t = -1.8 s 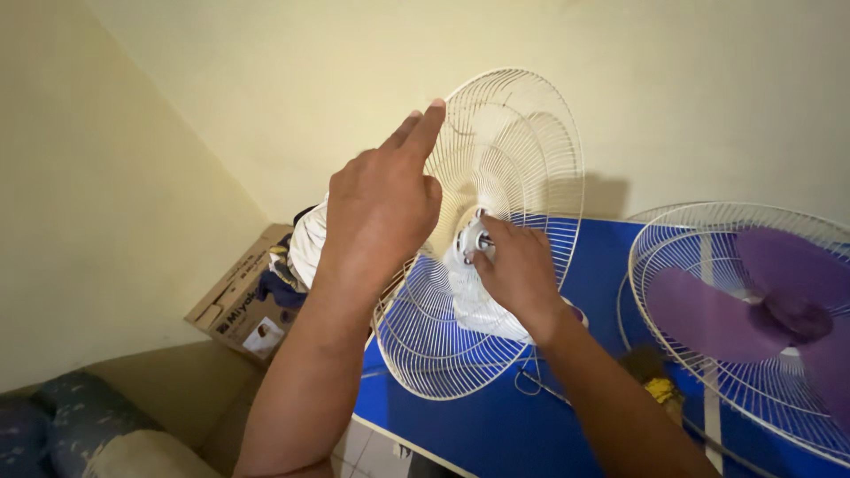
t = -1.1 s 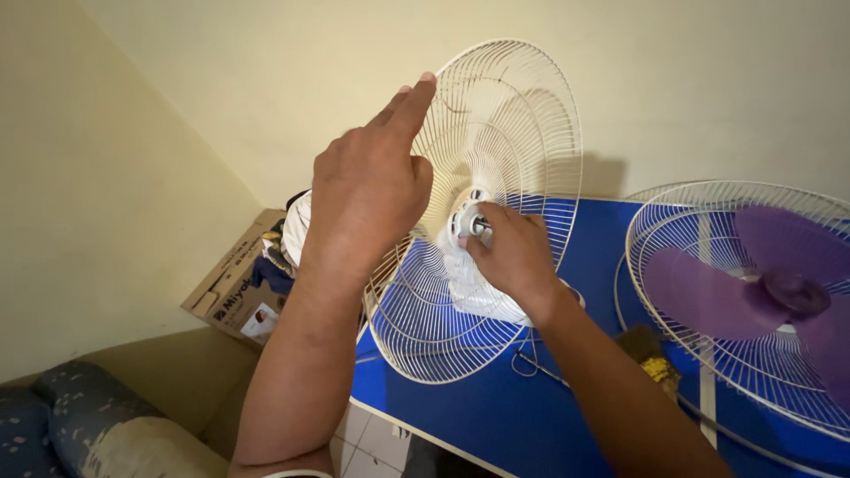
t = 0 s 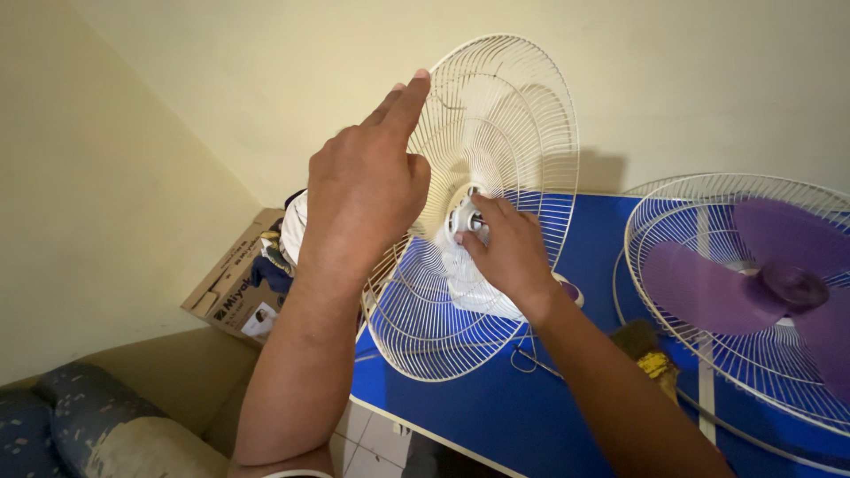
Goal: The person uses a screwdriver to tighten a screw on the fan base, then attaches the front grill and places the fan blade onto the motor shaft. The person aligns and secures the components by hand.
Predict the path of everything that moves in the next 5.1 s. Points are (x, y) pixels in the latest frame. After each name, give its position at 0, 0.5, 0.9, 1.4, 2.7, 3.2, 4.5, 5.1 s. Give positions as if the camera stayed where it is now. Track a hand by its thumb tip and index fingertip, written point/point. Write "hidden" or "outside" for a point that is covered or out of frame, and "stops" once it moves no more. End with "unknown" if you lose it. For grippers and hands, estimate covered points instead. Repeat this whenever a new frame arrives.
purple three-blade fan propeller: (789, 287) (789, 287) (789, 287) (789, 287) (732, 221) (676, 163) (551, 210) (508, 229)
left hand: (405, 158)/(416, 71) (402, 161)/(411, 72) (400, 161)/(408, 70) (416, 179)/(428, 101) (445, 172)/(441, 105) (433, 157)/(434, 104) (454, 163)/(446, 112) (497, 151)/(445, 193)
right hand: (459, 237)/(475, 197) (457, 236)/(472, 196) (462, 236)/(474, 194) (506, 248)/(520, 210) (728, 204)/(726, 185) (726, 184)/(732, 170) (631, 182)/(644, 158) (516, 207)/(530, 190)

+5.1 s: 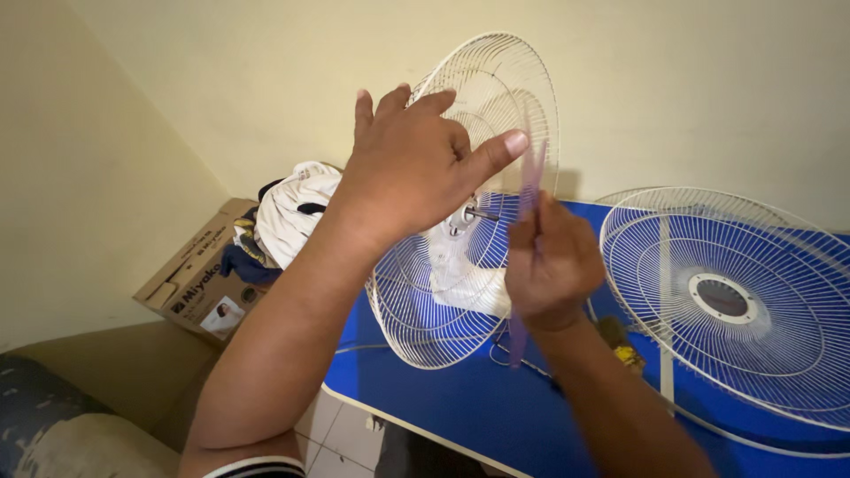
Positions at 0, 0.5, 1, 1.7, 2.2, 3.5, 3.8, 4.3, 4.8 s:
purple three-blade fan propeller: (529, 226) (501, 226) (495, 237) (504, 238) (527, 227) (517, 221) (506, 218) stops
left hand: (522, 149)/(459, 187) (464, 167)/(451, 174) (444, 149)/(431, 155) (451, 152)/(445, 137) (467, 164)/(476, 61) (481, 126)/(449, 53) (481, 128)/(444, 54) (485, 148)/(466, 62) (474, 144)/(469, 63)
right hand: (525, 207)/(543, 192) (474, 221)/(482, 198) (467, 255)/(484, 207) (484, 263)/(516, 206) (506, 252)/(538, 197) (512, 242)/(523, 192) (504, 243)/(523, 196) (491, 240)/(523, 191) (497, 236)/(510, 203)

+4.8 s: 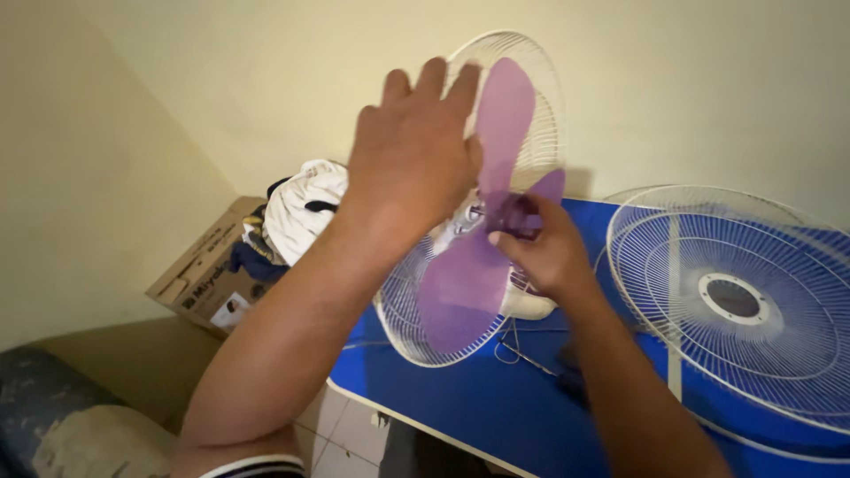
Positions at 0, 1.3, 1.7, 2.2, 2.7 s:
purple three-blade fan propeller: (509, 216) (462, 318) (458, 310) (483, 224) (493, 222)
left hand: (470, 145)/(466, 64) (437, 97)/(428, 71) (422, 94)/(414, 65) (447, 108)/(425, 52) (454, 128)/(452, 58)
right hand: (494, 237)/(509, 204) (485, 242)/(500, 211) (478, 240)/(494, 209) (470, 234)/(491, 199) (479, 245)/(509, 197)

